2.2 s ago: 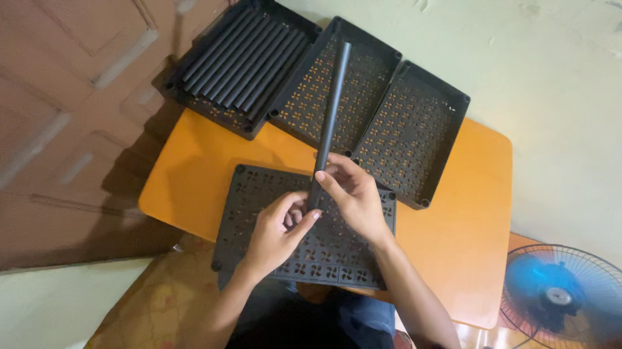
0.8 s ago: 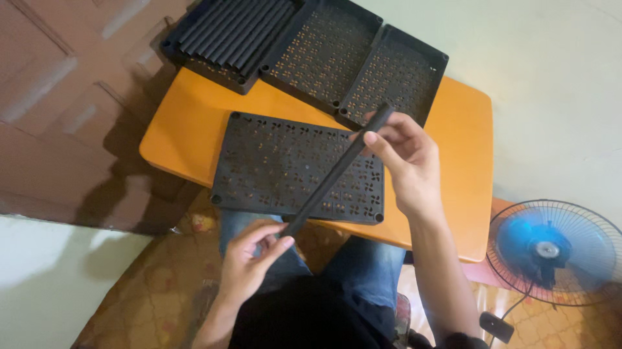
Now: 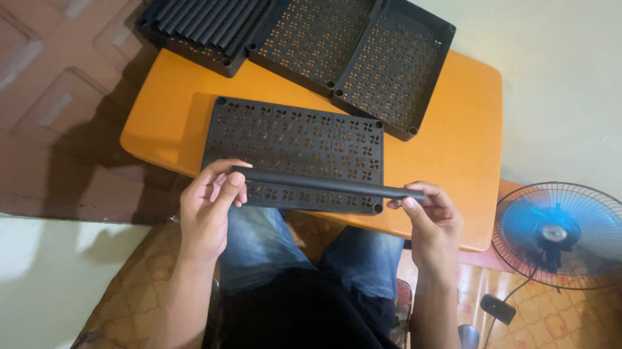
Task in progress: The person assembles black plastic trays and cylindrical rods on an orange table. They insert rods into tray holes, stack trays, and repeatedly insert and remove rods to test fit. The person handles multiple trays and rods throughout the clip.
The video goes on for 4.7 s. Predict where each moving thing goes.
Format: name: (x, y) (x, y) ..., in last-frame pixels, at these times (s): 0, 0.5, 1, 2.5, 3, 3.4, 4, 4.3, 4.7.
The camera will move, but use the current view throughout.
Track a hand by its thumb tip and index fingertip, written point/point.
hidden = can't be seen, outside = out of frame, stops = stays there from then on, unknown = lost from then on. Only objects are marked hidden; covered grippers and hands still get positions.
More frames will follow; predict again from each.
black plastic cylindrical rod: (328, 184) (318, 180) (352, 161) (410, 90) (418, 91) (408, 94) (404, 97) (408, 85) (406, 103)
left hand: (240, 178)/(246, 167) (246, 138)/(253, 132) (360, 81)/(360, 79) (446, 43)/(452, 42) (451, 59)/(458, 68) (433, 55)/(449, 74) (452, 63)/(419, 95) (461, 54)/(449, 50) (464, 87)/(422, 90)
right hand: (405, 201)/(408, 188) (382, 228)/(384, 215) (353, 244)/(351, 236) (375, 146)/(381, 132) (371, 134)/(377, 106) (380, 147)/(379, 133) (379, 144)/(376, 127) (378, 144)/(377, 126) (378, 138)/(376, 128)

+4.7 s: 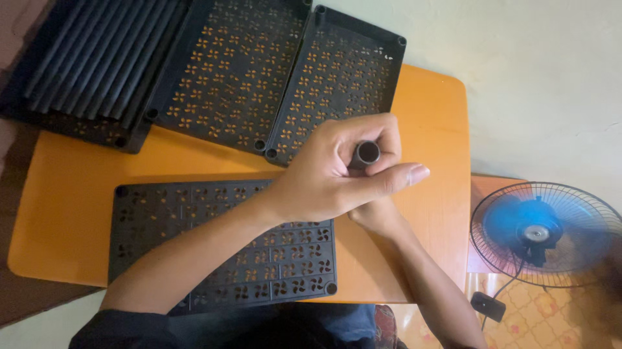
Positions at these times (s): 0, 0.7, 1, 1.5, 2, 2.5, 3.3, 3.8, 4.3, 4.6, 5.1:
black plastic cylindrical rod: (357, 165) (368, 159) (363, 157) (362, 154) (364, 147) (362, 152) (372, 159) (359, 151) (353, 147) (354, 156) (355, 152)
left hand: (417, 182)/(366, 180) (391, 177)/(376, 143) (382, 171)/(367, 147) (381, 163)/(392, 139) (393, 168)/(358, 138) (382, 167)/(382, 144) (385, 179)/(389, 148) (390, 180)/(375, 133) (383, 157)/(369, 124) (390, 168)/(388, 139) (386, 175)/(370, 132)
right hand: (336, 187)/(332, 178) (326, 191)/(328, 175) (330, 194)/(329, 184) (325, 192)/(330, 171) (328, 192)/(326, 177) (317, 193)/(323, 174) (327, 189)/(337, 178) (327, 191)/(324, 179) (325, 186)/(327, 171) (320, 189)/(329, 176) (327, 193)/(325, 178)

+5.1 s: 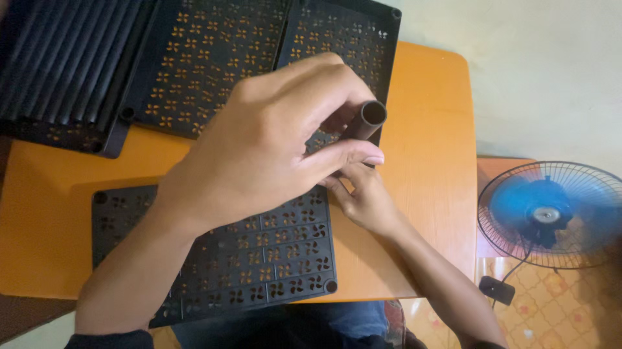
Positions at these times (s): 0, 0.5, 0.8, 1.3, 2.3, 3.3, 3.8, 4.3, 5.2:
left hand: (379, 159)/(359, 114) (367, 160)/(366, 122) (370, 160)/(362, 117) (384, 175)/(366, 118) (374, 168)/(368, 120) (385, 163)/(375, 120) (386, 156)/(361, 123) (380, 153)/(363, 115) (377, 151)/(365, 115)

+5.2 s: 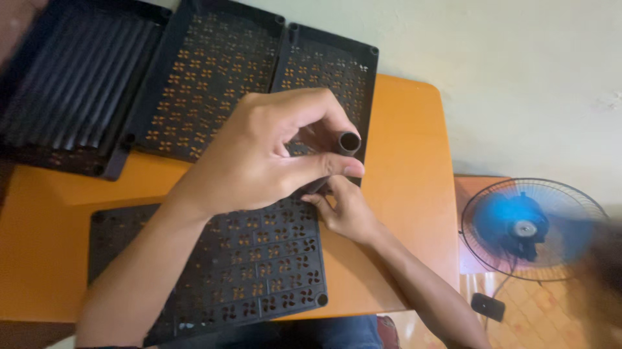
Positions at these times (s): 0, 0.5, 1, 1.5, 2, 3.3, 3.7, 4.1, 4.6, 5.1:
left hand: (355, 174)/(343, 143) (352, 168)/(337, 133) (356, 168)/(351, 138) (354, 172)/(333, 131) (352, 165)/(345, 136) (358, 170)/(339, 142) (360, 165)/(339, 138) (362, 165)/(336, 126) (362, 158)/(352, 129) (355, 157)/(359, 141)

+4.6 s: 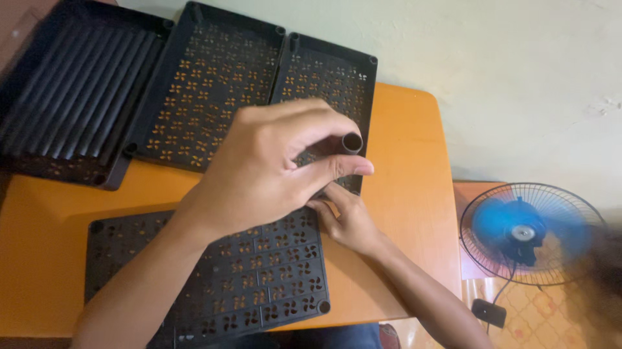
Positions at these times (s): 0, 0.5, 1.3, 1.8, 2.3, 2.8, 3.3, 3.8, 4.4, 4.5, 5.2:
left hand: (368, 169)/(358, 141) (362, 169)/(365, 153) (362, 179)/(345, 147) (360, 173)/(363, 157) (362, 179)/(344, 152) (364, 177)/(355, 153) (362, 183)/(343, 158) (360, 175)/(350, 142) (358, 181)/(354, 145) (357, 187)/(357, 157) (370, 191)/(355, 149)

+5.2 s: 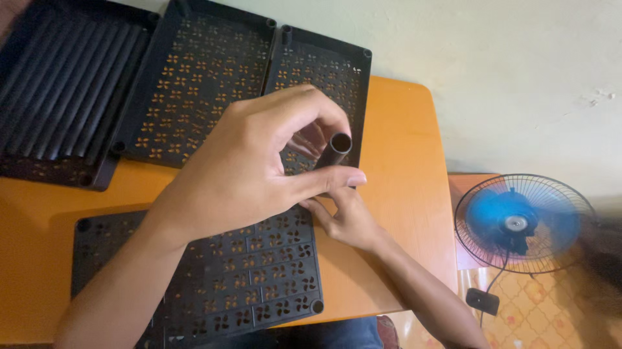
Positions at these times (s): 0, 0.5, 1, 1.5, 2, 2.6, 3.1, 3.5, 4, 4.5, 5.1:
left hand: (359, 183)/(343, 140) (360, 176)/(340, 136) (347, 160)/(340, 139) (345, 163)/(349, 140) (361, 160)/(357, 130) (360, 167)/(355, 138) (355, 170)/(338, 134) (353, 170)/(339, 141) (344, 164)/(336, 137) (353, 170)/(326, 149) (346, 192)/(323, 152)
right hand: (306, 207)/(304, 185) (309, 206)/(307, 187) (311, 202)/(307, 190) (310, 201)/(307, 194) (310, 199)/(307, 185) (312, 195)/(309, 188) (308, 199)/(307, 183) (309, 197)/(306, 195) (303, 198)/(301, 188) (309, 196)/(306, 193) (307, 201)/(306, 193)

